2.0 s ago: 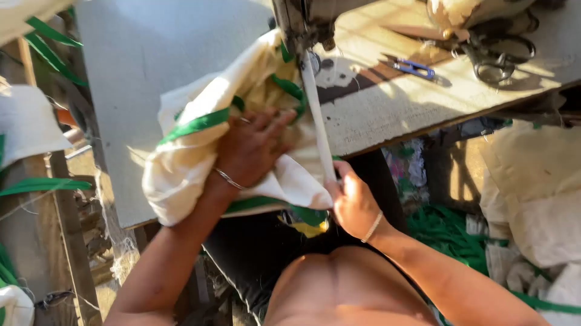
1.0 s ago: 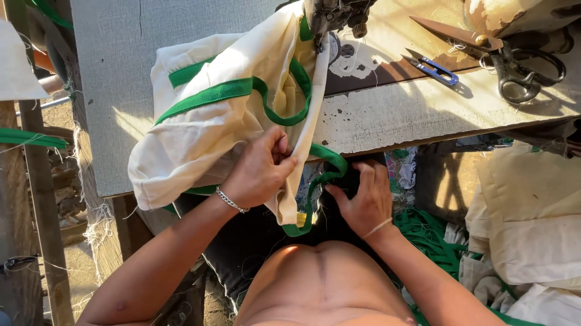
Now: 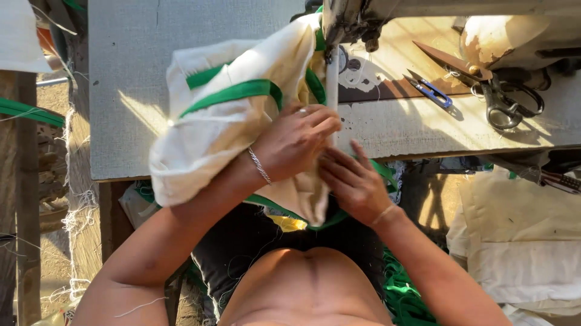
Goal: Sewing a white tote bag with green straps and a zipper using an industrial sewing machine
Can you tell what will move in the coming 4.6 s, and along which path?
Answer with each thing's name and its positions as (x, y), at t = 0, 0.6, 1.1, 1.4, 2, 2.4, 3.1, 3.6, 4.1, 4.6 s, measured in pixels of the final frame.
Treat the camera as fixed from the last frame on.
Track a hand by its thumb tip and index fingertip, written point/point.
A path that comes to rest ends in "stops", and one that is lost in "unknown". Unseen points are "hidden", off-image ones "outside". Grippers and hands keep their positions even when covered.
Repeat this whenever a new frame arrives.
white tote bag with green straps: (243, 122) (247, 117) (255, 124) (253, 110) (255, 93) (245, 64) (236, 92) (248, 132) (243, 127) (240, 128)
left hand: (327, 140)/(335, 130) (309, 147)/(318, 126) (323, 151)/(332, 129) (322, 137)/(332, 115) (316, 126)/(327, 109) (313, 96)/(314, 85) (265, 210)/(257, 201) (355, 188)/(356, 176) (273, 147)/(273, 114) (292, 217)/(287, 220)
right hand: (327, 179)/(316, 172) (330, 178)/(317, 169) (338, 180)/(327, 171) (340, 167)/(330, 159) (335, 147)/(329, 140) (326, 108)/(323, 104) (390, 150)/(355, 146) (322, 207)/(343, 201) (308, 204)/(303, 203) (336, 172)/(331, 176)

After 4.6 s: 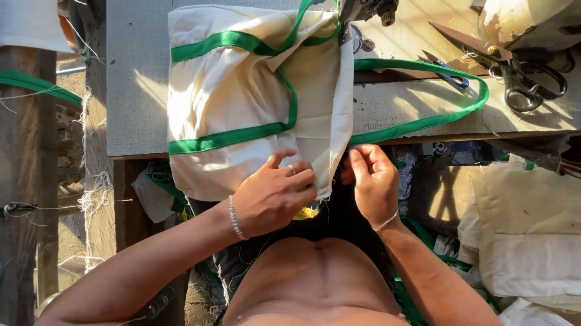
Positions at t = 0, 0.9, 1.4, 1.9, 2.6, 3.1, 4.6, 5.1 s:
white tote bag with green straps: (259, 104) (249, 80) (252, 100) (254, 101) (253, 101) (278, 93) (284, 93) (284, 93)
left hand: (309, 193)/(304, 196) (351, 167)/(339, 153) (340, 240)/(335, 217) (325, 163)/(321, 151) (333, 176)/(326, 166) (353, 168)/(380, 143) (193, 161)/(194, 160) (186, 152)/(188, 149)
right hand: (353, 152)/(348, 156) (252, 179)/(245, 193) (335, 178)/(333, 174) (344, 190)/(332, 163) (335, 165)/(326, 150) (344, 162)/(344, 153) unknown

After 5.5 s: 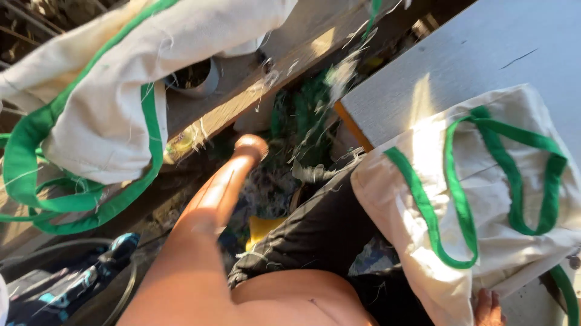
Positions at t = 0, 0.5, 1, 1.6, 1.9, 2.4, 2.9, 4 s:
white tote bag with green straps: (477, 206) (485, 227) (499, 231) stops
green zipper panel: (319, 124) (336, 202) (503, 280) (528, 287) (549, 269) (503, 242) (515, 249) (492, 240)
left hand: (261, 154)/(258, 155) (347, 201)/(356, 181) (526, 239)/(534, 240) (566, 232)/(571, 222) outside/(568, 188) (507, 174)/(494, 164) (508, 125)/(505, 122) (476, 140)/(507, 121)

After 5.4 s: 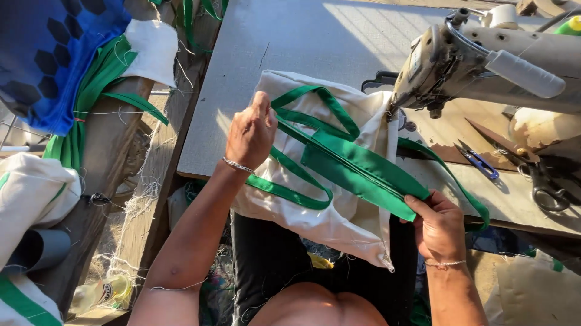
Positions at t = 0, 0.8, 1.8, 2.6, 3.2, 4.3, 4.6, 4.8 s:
green zipper panel: (359, 174) (328, 166) (337, 159) (318, 172) (326, 178) (330, 192) stops
left hand: (269, 114)/(267, 112) (238, 201)/(231, 190) (242, 209)/(235, 199) (212, 208)/(201, 205) (224, 225)/(216, 206) (269, 284)/(265, 269) (276, 280)/(268, 263) (264, 235)/(256, 231)
right hand: (406, 198)/(412, 197) (351, 166)/(351, 165) (250, 207)/(242, 205) (369, 155)/(370, 163) (397, 147)/(396, 152) (386, 144)/(383, 150) (384, 151)/(386, 153) (381, 152)/(384, 153)

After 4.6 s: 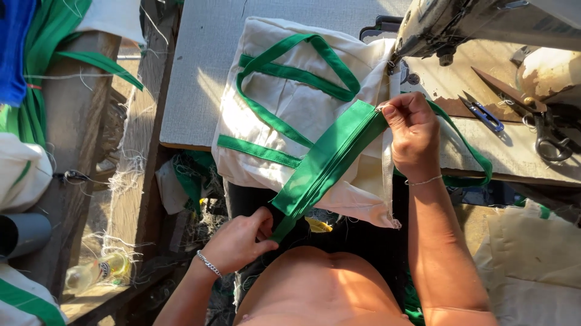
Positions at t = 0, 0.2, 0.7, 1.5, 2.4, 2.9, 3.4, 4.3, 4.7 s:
green zipper panel: (331, 158) (331, 156) (324, 163) (323, 163) (323, 160) (321, 153) (324, 148) (333, 139) (367, 139)
left hand: (276, 247)/(267, 231) (261, 203)/(252, 200) (358, 132)/(372, 81) (360, 126)/(364, 98) (361, 116)/(360, 92) (348, 103)/(345, 89) (338, 83)/(344, 89) (362, 91)/(363, 60) (374, 85)/(377, 63)
right hand: (386, 106)/(389, 108) (385, 107)/(388, 108) (375, 111)/(374, 109) (374, 116)/(369, 110) (368, 111)/(364, 106) (350, 93)/(351, 93) (352, 92)/(351, 91) (357, 114)/(368, 87) (373, 153)/(383, 133)

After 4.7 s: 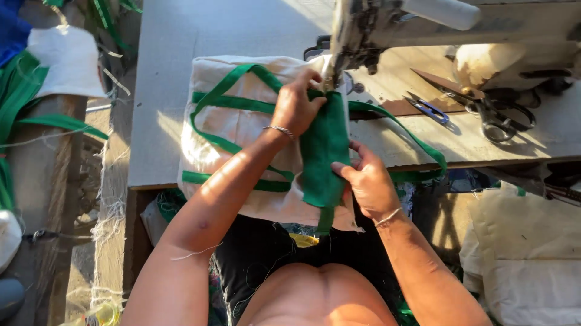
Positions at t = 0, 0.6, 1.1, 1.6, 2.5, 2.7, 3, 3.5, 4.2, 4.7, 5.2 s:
left hand: (323, 99)/(320, 79) (324, 95)/(318, 80) (320, 97)/(321, 76) (329, 103)/(330, 94) (328, 127)/(337, 99) (329, 123)/(337, 96) (329, 120)/(338, 96) (332, 121)/(338, 98) (337, 114)/(337, 92) (335, 119)/(337, 95) (335, 121)/(337, 96)
right hand: (329, 162)/(337, 141) (345, 175)/(353, 148) (341, 175)/(347, 146) (338, 175)/(346, 147) (344, 126)/(348, 111) (353, 118)/(348, 108) (355, 117)/(348, 110) (354, 120)/(349, 107) (349, 121)/(345, 106) (348, 120)/(347, 105) (347, 126)/(344, 110)

